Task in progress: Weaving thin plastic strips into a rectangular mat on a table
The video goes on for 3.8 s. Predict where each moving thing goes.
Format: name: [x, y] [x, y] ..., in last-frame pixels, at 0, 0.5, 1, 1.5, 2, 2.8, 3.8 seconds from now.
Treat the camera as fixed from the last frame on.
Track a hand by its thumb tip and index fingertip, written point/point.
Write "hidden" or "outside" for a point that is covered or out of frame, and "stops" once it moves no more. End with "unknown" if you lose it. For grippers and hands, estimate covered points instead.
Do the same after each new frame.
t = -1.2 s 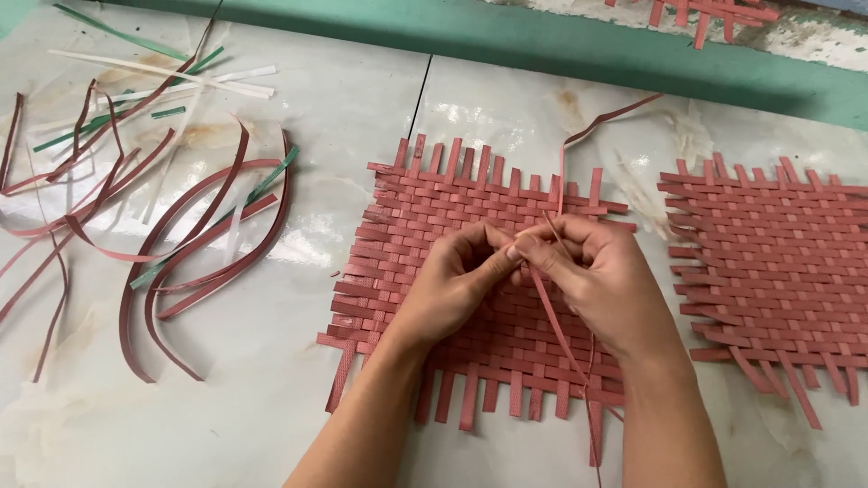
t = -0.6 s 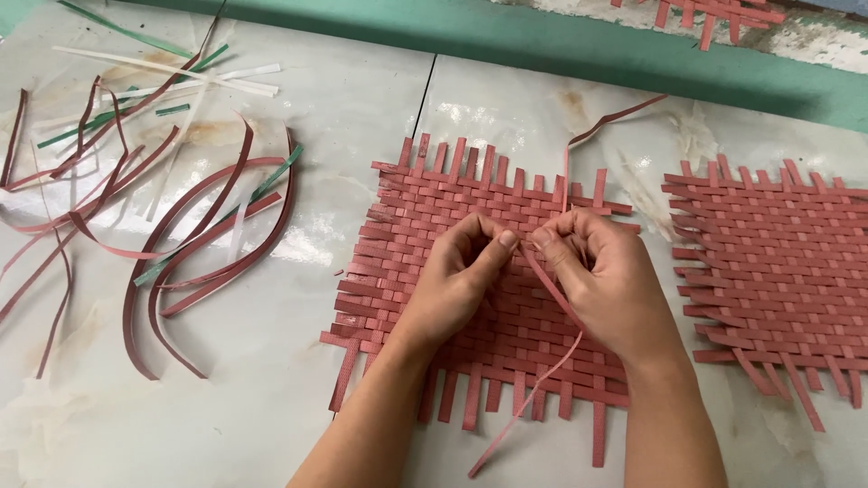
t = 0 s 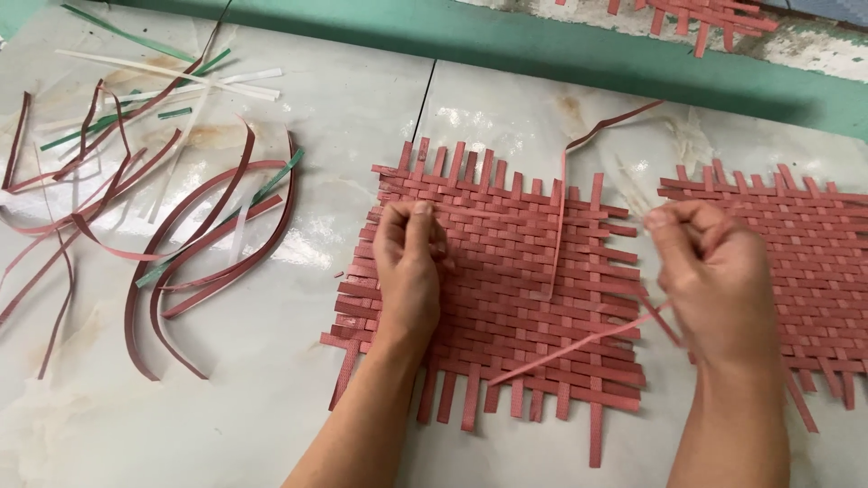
long red plastic strip: [648, 306] [485, 233] [461, 323] [472, 333] [486, 336] [633, 303] [662, 228]
thin bent red plastic strip: [597, 338] [712, 334] [827, 331] [635, 346] [628, 394] [675, 383] [665, 273]
left hand: [427, 208]/[432, 221] [346, 221]/[363, 222] [374, 205]/[387, 204] [386, 203]/[404, 201] [423, 201]/[435, 201] [444, 165]/[450, 182] [633, 334]/[631, 338]
right hand: [657, 217]/[648, 235] [838, 352]/[849, 325] outside/[867, 242] [660, 199]/[644, 163] [582, 225]/[538, 225] [612, 231]/[603, 264] [699, 182]/[670, 202]

